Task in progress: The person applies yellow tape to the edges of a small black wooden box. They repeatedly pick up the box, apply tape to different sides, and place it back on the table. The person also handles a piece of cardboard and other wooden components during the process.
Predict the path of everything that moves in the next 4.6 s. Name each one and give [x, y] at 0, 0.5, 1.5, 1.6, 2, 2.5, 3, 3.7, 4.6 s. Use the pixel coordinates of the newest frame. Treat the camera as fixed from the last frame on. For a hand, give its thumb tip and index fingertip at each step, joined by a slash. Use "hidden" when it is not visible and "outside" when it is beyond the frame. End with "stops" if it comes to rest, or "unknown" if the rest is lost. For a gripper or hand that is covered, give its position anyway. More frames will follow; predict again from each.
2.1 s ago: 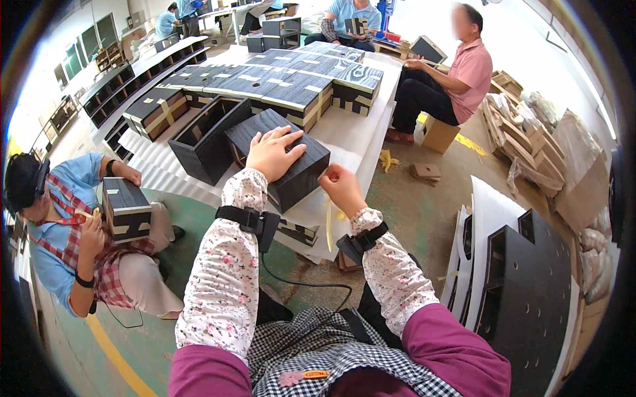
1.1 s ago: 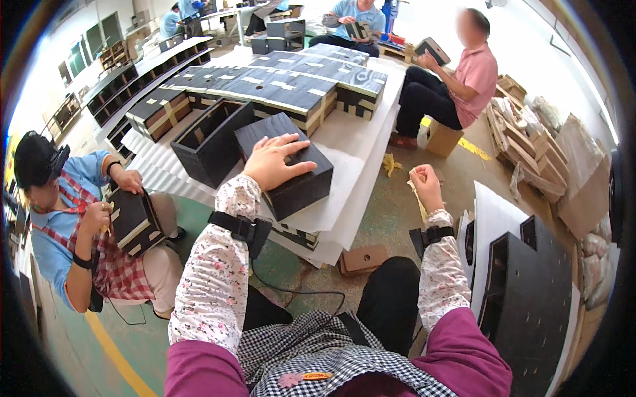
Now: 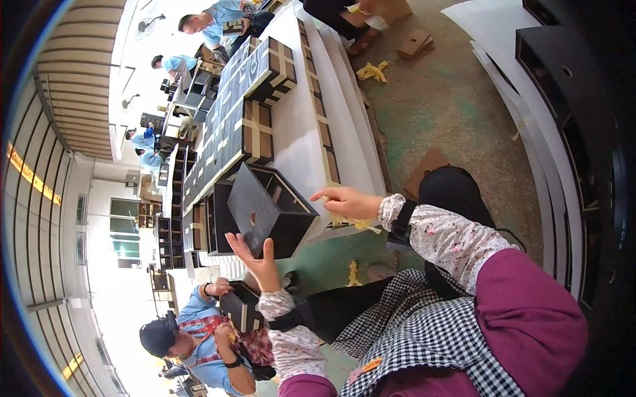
small black wooden box: [270, 210] [270, 211] [250, 196] [249, 196] [272, 206] stops
bunch of yellow masking tape: [352, 221] [357, 214] [358, 211] [357, 213] [356, 215] [350, 218] [346, 225] [338, 240] [352, 241]
left hand: [269, 240]/[231, 233] [279, 247]/[273, 239] [251, 227]/[240, 205] [267, 234]/[262, 211] [290, 249]/[289, 229] [303, 242]/[300, 230] [334, 231]/[335, 224] [326, 238]/[331, 237] [341, 243]/[341, 237]
right hand: [321, 207]/[313, 201] [335, 192]/[324, 187] [335, 189]/[327, 190] [333, 191]/[325, 192] [334, 196]/[324, 189] [329, 198]/[332, 202] [337, 197]/[326, 198] [333, 214]/[329, 207] [344, 202]/[340, 210]

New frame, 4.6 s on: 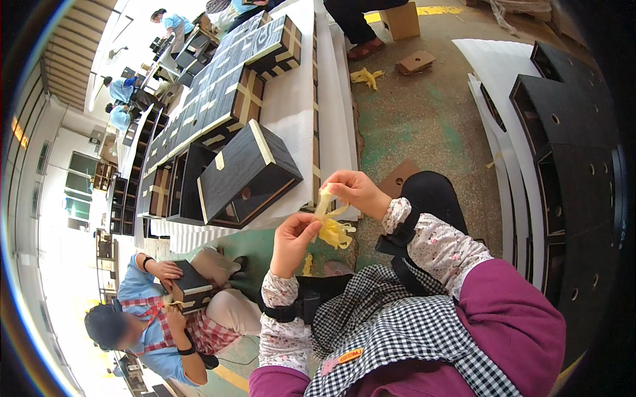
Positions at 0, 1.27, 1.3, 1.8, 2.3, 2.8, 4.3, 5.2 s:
bunch of yellow masking tape: [330, 223] [317, 202] [316, 202] [358, 242] [360, 220] [364, 217] [362, 217] [346, 129]
left hand: [318, 223]/[318, 218] [285, 253]/[288, 247] [286, 256]/[289, 249] [330, 241]/[322, 239] [240, 177]/[254, 169] [229, 187]/[240, 183] [276, 154]/[267, 152] [252, 167]/[247, 151]
right hand: [330, 182]/[322, 191] [346, 178]/[342, 165] [347, 178]/[343, 164] [332, 237]/[329, 241] [344, 190]/[343, 200] [351, 181]/[346, 189] [348, 187]/[346, 194] [283, 139]/[277, 132]

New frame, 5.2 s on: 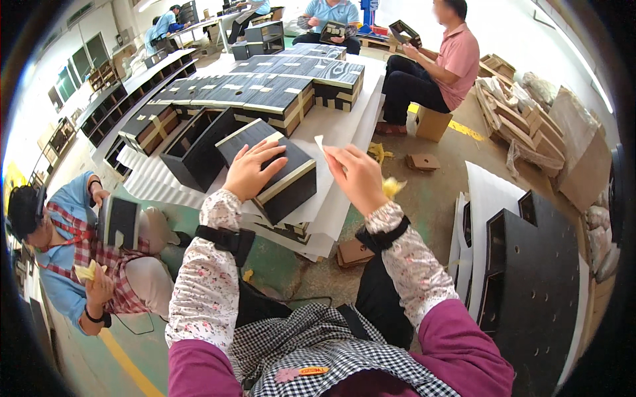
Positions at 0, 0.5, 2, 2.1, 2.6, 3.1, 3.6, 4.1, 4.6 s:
bunch of yellow masking tape: [383, 183] [339, 209] [321, 254] [325, 263] [337, 281] [373, 250] [375, 251] [371, 216] [273, 151]
right hand: [331, 160]/[329, 152] [326, 167]/[324, 161] [329, 241]/[319, 227] [334, 255]/[324, 241] [364, 279]/[350, 274] [400, 243]/[386, 243] [395, 244]/[381, 241] [390, 198]/[377, 191] [284, 153]/[287, 153]

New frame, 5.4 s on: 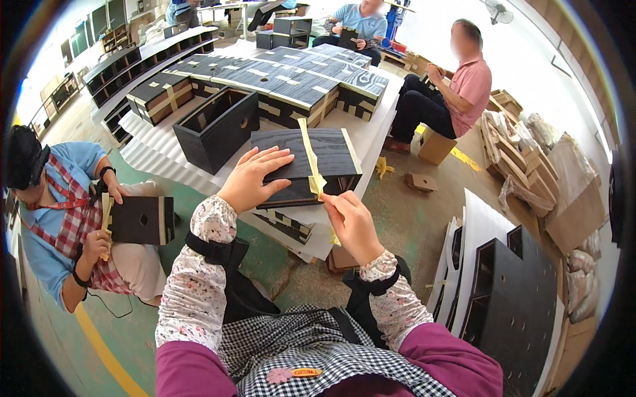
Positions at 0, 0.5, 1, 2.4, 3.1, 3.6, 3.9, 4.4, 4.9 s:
small black wooden box: [303, 166] [299, 161] [288, 157] [288, 152] [295, 156] stops
bunch of yellow masking tape: [319, 189] [372, 240] [380, 237] [377, 215] [356, 244] [359, 259] [364, 240] [333, 147] [342, 207]
left hand: [288, 184]/[292, 157] [265, 167]/[284, 151] [329, 173]/[319, 149] [325, 165]/[322, 158] [335, 239]/[330, 233] [323, 215]/[321, 190] [292, 167]/[296, 149] [308, 154]/[311, 136] unknown
right hand: [329, 207]/[325, 200] [404, 231]/[392, 227] [407, 232]/[395, 225] [397, 212]/[389, 209] [409, 214]/[394, 202] [360, 222]/[353, 224] [365, 165]/[365, 159] [343, 158]/[340, 152] [342, 180]/[341, 170]

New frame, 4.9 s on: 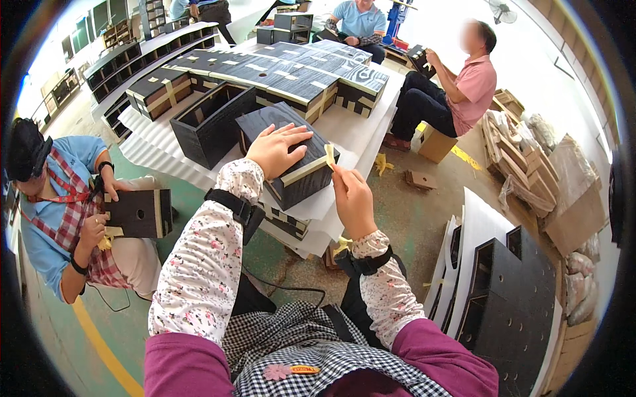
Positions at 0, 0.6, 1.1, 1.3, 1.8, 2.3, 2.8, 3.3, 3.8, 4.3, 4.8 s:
bunch of yellow masking tape: [336, 203] [289, 268] [337, 225] [316, 217] [313, 245] [356, 261] [362, 251] [302, 244] [296, 256] [294, 237] [156, 302]
right hand: [336, 176]/[335, 166] [310, 283]/[299, 272] [353, 179]/[331, 172] [321, 174]/[299, 184] [314, 199]/[307, 214] [369, 255]/[348, 257] [391, 243]/[392, 215] [320, 254]/[319, 228] [282, 268]/[278, 255] [308, 248]/[288, 249] [300, 262]/[288, 259]

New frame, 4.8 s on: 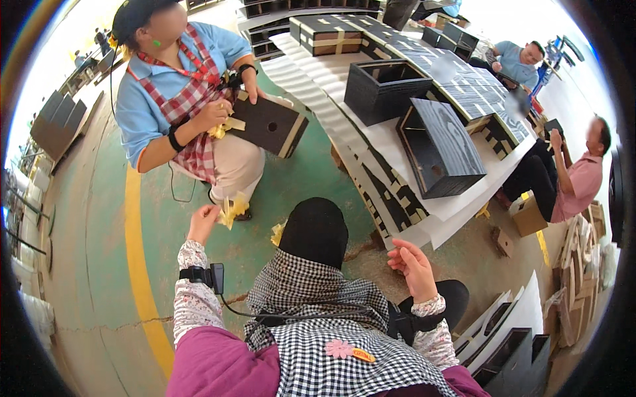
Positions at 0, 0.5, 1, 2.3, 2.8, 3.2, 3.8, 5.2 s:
small black wooden box: [440, 148] [440, 148] [439, 151] [475, 228] [456, 244] [510, 253] [554, 299] hidden
bunch of yellow masking tape: [234, 209] [265, 241] hidden hidden hidden hidden hidden hidden
left hand: [217, 207]/[218, 211] [256, 228]/[257, 225] [259, 212]/[261, 210] [438, 175]/[435, 189] [461, 206]/[447, 214] [398, 179]/[390, 185] [320, 165]/[321, 167] [385, 140]/[380, 152]
right hand: [405, 249]/[395, 241] [437, 233]/[427, 227] [473, 161]/[467, 158] [513, 268]/[496, 247] [477, 270]/[457, 277] [517, 256]/[505, 263] [554, 292]/[553, 291] [561, 262]/[560, 254]

